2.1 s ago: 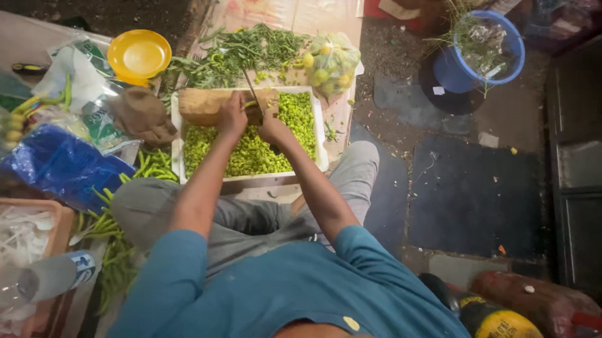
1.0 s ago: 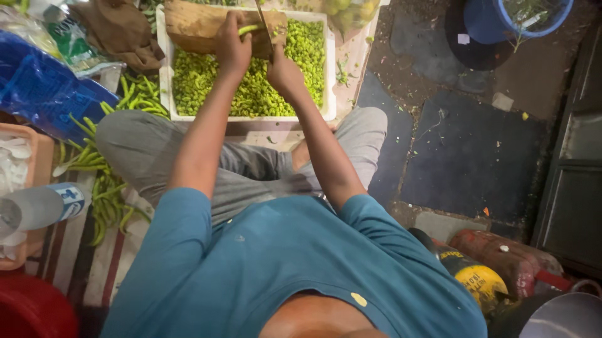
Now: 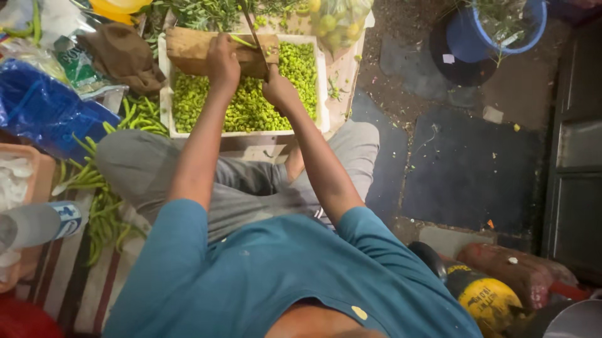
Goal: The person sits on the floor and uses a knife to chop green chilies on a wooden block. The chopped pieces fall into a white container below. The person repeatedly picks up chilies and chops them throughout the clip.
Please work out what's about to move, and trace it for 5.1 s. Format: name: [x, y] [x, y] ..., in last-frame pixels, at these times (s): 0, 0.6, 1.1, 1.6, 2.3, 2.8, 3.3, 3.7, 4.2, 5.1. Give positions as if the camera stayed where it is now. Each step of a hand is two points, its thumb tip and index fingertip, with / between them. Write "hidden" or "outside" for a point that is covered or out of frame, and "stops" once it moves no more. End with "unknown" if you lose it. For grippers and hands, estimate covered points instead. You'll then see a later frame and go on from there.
long kitchen knife: [257, 40] [257, 54] [260, 57] [261, 55] [259, 59] [260, 53] [260, 51] [259, 51] [256, 49] [249, 32]
green chili: [241, 41] [247, 59] [248, 56] [249, 55] [249, 59] [251, 55] [254, 58] [251, 61] [251, 58] [250, 51]
left hand: [234, 53]/[230, 39] [231, 60]/[238, 49] [237, 58]/[240, 49] [239, 61]/[242, 50] [240, 58]/[243, 50] [240, 57]/[244, 51] [242, 57]/[247, 51] [241, 57]/[246, 52] [241, 58]/[247, 51] [242, 52]/[247, 43]
right hand: [267, 81]/[272, 72] [269, 87]/[272, 75] [266, 84]/[271, 72] [264, 85]/[275, 67] [259, 81]/[273, 58] [253, 75]/[261, 67] [252, 74]/[264, 70] [250, 71]/[265, 68] [250, 74]/[260, 66] [256, 77]/[266, 62]

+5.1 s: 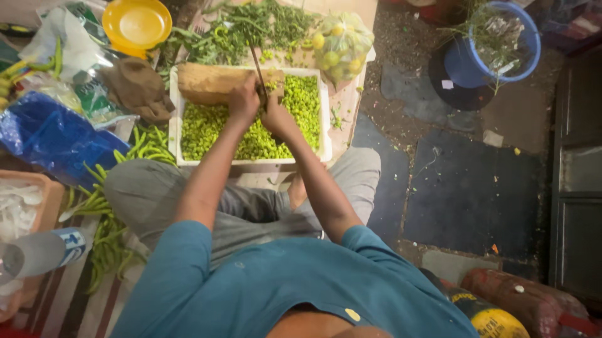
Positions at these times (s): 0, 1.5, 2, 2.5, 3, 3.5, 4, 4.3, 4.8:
long kitchen knife: [259, 72] [263, 84] [264, 81] [264, 82] [261, 86] [261, 88] [262, 91] stops
left hand: [252, 89]/[257, 82] [253, 93]/[259, 87] [254, 95]/[259, 90] [260, 92]/[261, 86] [255, 95]/[256, 87] [255, 96]/[258, 86] [257, 95]/[254, 91] stops
right hand: [265, 111]/[274, 98] [273, 121]/[277, 112] [266, 112]/[275, 106] [263, 111]/[273, 99] [266, 118]/[275, 106] [267, 115]/[271, 108] [273, 122]/[278, 113] [272, 122]/[276, 115] [268, 118]/[270, 110]

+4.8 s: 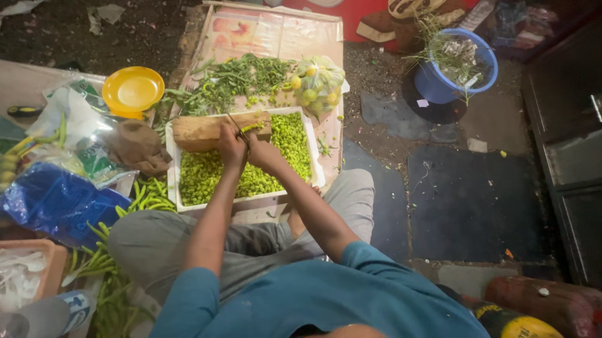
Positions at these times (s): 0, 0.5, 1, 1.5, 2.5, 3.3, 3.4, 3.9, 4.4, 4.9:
long kitchen knife: [239, 130] [240, 133] [243, 140] [245, 146] [241, 145] [245, 151] [250, 154] [256, 143] [264, 157] [252, 145]
left hand: [236, 134]/[233, 133] [235, 137]/[232, 133] [234, 140]/[230, 137] [232, 140]/[228, 137] [230, 142]/[228, 138] [229, 139]/[226, 137] [224, 137]/[221, 134] [163, 171]/[152, 171] [165, 170]/[149, 171] [208, 148]/[190, 141]
right hand: [252, 153]/[253, 144] [258, 159]/[259, 151] [261, 170]/[262, 157] [261, 171]/[262, 159] [259, 170]/[259, 161] [262, 177]/[261, 161] [264, 181]/[267, 168] [276, 166]/[274, 161] [276, 190]/[276, 180] [273, 189]/[276, 175]

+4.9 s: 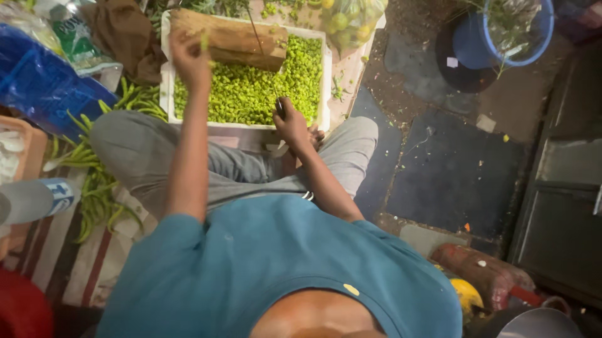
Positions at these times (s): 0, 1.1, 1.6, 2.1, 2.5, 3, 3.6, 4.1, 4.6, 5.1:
long kitchen knife: [262, 54] [263, 53] [255, 43] [253, 39] [252, 42] [256, 40] [257, 37] [256, 29] [256, 33] [260, 29]
green chili: [204, 42] [245, 42] [245, 38] [243, 36] [243, 37] [245, 39] [245, 36] [247, 31] [245, 31] [248, 26]
left hand: [209, 42]/[189, 26] [235, 40]/[240, 21] [238, 36]/[239, 28] [230, 36]/[234, 25] [235, 39]/[236, 31] [231, 39]/[236, 31] [233, 36]/[238, 30] [236, 32]/[239, 25] stops
right hand: [275, 112]/[281, 98] [277, 98]/[286, 88] [271, 96]/[276, 94] [266, 79]/[269, 73] [265, 87]/[271, 79] [268, 83]/[272, 76] [269, 81]/[273, 75] [269, 75]/[273, 71] [268, 75]/[274, 68] [274, 76]/[277, 67]

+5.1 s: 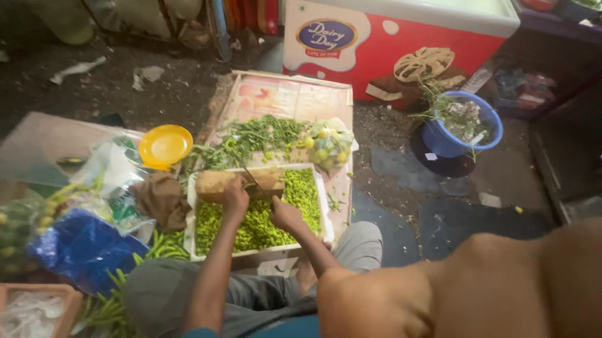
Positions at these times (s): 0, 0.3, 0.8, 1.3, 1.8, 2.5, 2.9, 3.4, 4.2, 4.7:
green chili: [250, 184] [252, 185] [257, 189] [257, 187] [255, 187] [253, 187] [263, 185] [260, 186] stops
left hand: [242, 190]/[245, 185] [244, 191]/[247, 188] [248, 188]/[250, 185] [250, 190]/[253, 186] [249, 203]/[254, 181] [252, 204]/[251, 184] [257, 203]/[257, 185] [250, 198]/[254, 181] stops

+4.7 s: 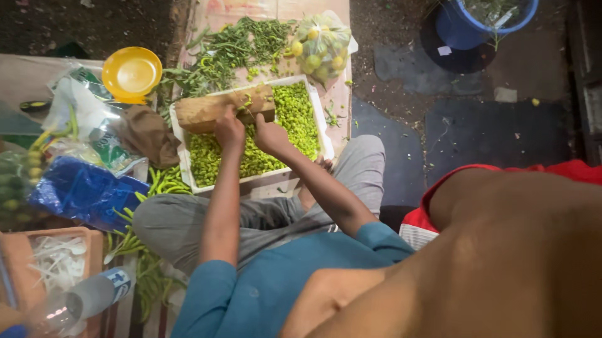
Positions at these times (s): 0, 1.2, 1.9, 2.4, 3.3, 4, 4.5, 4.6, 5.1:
long kitchen knife: [245, 107] [241, 109] [240, 116] [238, 111] [238, 113] [250, 133] [278, 114] [265, 129] [269, 116]
green chili: [240, 109] [236, 112] [236, 112] [226, 111] hidden hidden hidden hidden hidden
left hand: [233, 119]/[234, 108] [232, 116]/[229, 110] [232, 117]/[230, 109] [228, 116]/[221, 105] [209, 127]/[204, 123] [181, 186]/[174, 180] [174, 184]/[170, 183] [169, 185]/[165, 183] [189, 132]/[187, 125]
right hand: [261, 132]/[263, 124] [254, 131]/[258, 123] [257, 141]/[258, 130] [257, 142]/[258, 129] [255, 143]/[258, 135] [287, 158]/[285, 153] [301, 134]/[298, 130] [294, 148]/[290, 142] [293, 165]/[295, 153]

